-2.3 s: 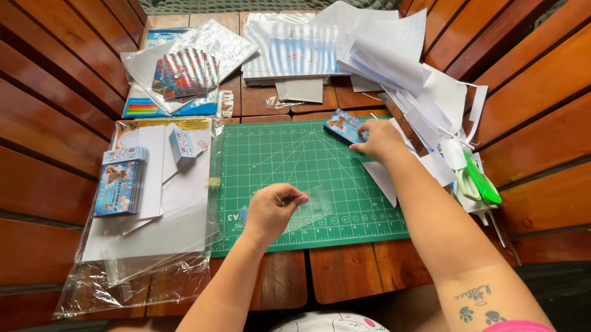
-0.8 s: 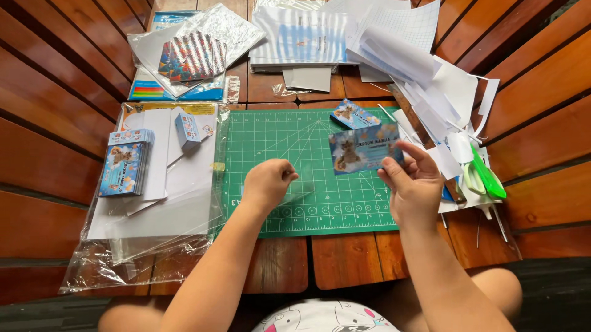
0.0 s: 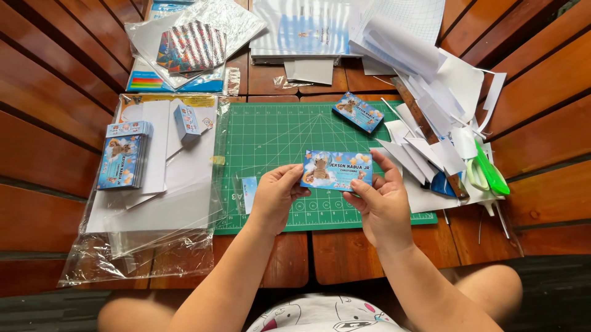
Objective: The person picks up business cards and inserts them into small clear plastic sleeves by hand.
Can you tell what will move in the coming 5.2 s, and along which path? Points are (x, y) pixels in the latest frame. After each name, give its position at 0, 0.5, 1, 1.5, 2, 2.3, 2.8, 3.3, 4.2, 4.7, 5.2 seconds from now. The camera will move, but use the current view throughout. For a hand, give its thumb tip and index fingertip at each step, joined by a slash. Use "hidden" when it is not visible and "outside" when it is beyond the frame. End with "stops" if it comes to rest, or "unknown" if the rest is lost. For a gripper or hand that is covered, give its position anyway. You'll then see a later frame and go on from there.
blue printed card with black back: (337, 171) (331, 175) (336, 176) (358, 167) (354, 166) (354, 166) (344, 179) (339, 187) (338, 175) (332, 181) (338, 176)
clear plastic sleeve with blue header: (255, 194) (255, 194) (255, 194) (281, 176) (282, 197) (298, 202) (299, 209) (299, 212) (310, 218) (315, 223) (324, 223)
left hand: (302, 168)/(310, 168) (314, 173)/(309, 179) (303, 170)/(310, 182) (293, 188)/(273, 152) (284, 170)/(288, 175) (302, 187)/(301, 181) (305, 196)/(305, 194) (305, 195)/(302, 187) (318, 190)/(318, 175) (316, 182)/(308, 186) (325, 186)/(316, 180)
right hand: (355, 181)/(374, 152) (344, 187)/(369, 155) (351, 187)/(374, 155) (378, 175)/(392, 156) (370, 178)/(390, 155) (372, 180)/(394, 154) (366, 190)/(387, 154) (361, 197)/(376, 155) (352, 166)/(355, 140) (343, 167)/(341, 142) (354, 155)/(348, 136)

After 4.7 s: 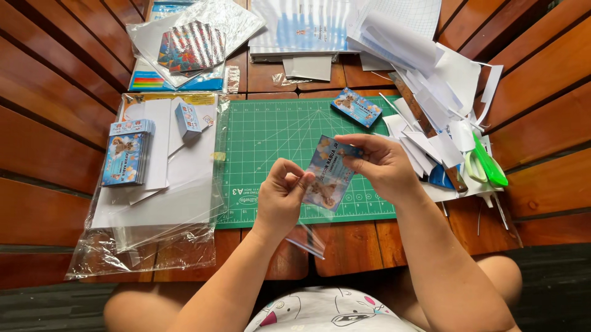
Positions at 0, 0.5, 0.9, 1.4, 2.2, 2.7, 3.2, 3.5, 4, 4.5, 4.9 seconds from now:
blue printed card with black back: (331, 172) (336, 168) (326, 179) (325, 188) (318, 198) (321, 188) (322, 186) (321, 187) (317, 196) (317, 200) (319, 195)
clear plastic sleeve with blue header: (314, 214) (322, 213) (317, 213) (313, 210) (317, 204) (319, 194) (321, 189) (320, 188) (316, 200) stops
left hand: (314, 174)/(306, 178) (324, 178)/(315, 173) (317, 171)/(311, 174) (323, 172)/(316, 171) (321, 164)/(310, 155) (309, 164)/(326, 171) (308, 167)/(322, 159) (307, 165)/(321, 160) (306, 161)/(319, 155) (312, 170)/(321, 160) (315, 187)/(320, 174)
right hand: (341, 159)/(338, 134) (351, 147)/(346, 128) (344, 153)/(335, 139) (329, 186)/(326, 156) (325, 180)/(324, 163) (330, 168)/(332, 157) (333, 161)/(334, 152) (329, 165)/(331, 158) (327, 175)/(324, 164) (326, 172)/(322, 166) (328, 168)/(327, 165)

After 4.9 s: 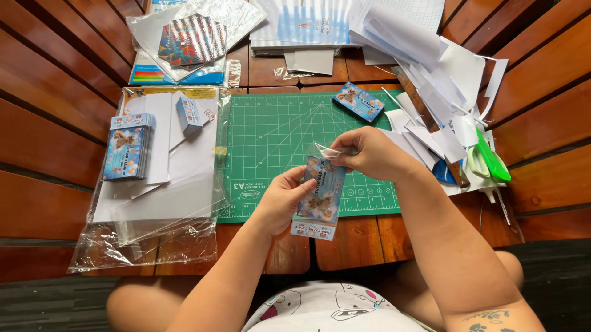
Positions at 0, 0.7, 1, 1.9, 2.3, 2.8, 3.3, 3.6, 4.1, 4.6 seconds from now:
blue printed card with black back: (321, 190) (320, 192) (320, 193) (317, 139) (313, 152) stops
clear plastic sleeve with blue header: (319, 195) (319, 196) (319, 196) (319, 144) (314, 156) stops
thin white adhesive backing strip: hidden hidden hidden hidden hidden hidden (318, 190) (317, 195) (460, 154) (478, 120)
left hand: (318, 181)/(322, 168) (316, 179)/(321, 167) (317, 180)/(322, 168) (304, 147)/(319, 142) (301, 175)/(318, 168) (315, 191)/(318, 173) (314, 191)/(318, 174) (314, 191)/(318, 174) (314, 192)/(316, 174) (318, 212)/(318, 191)
right hand: (330, 162)/(329, 160) (332, 168)/(331, 160) (332, 168)/(331, 159) (337, 158)/(336, 151) (336, 198)/(328, 194) (324, 205)/(324, 202) (319, 200)/(322, 202) (325, 201)/(324, 202) (446, 150)/(444, 152) (487, 145)/(485, 128)

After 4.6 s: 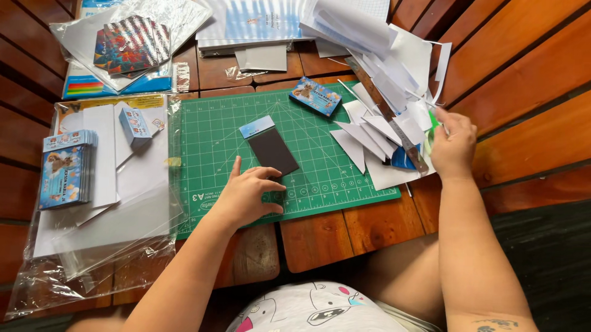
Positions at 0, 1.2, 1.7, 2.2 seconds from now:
clear plastic sleeve with blue header: (274, 159) (267, 147) stops
left hand: (284, 213)/(281, 191) (278, 175)/(270, 178) (275, 172)/(265, 172) (273, 174)/(260, 165)
right hand: (440, 128)/(437, 111) (290, 164)/(290, 163) (289, 165)/(292, 153) (291, 162)/(292, 159)

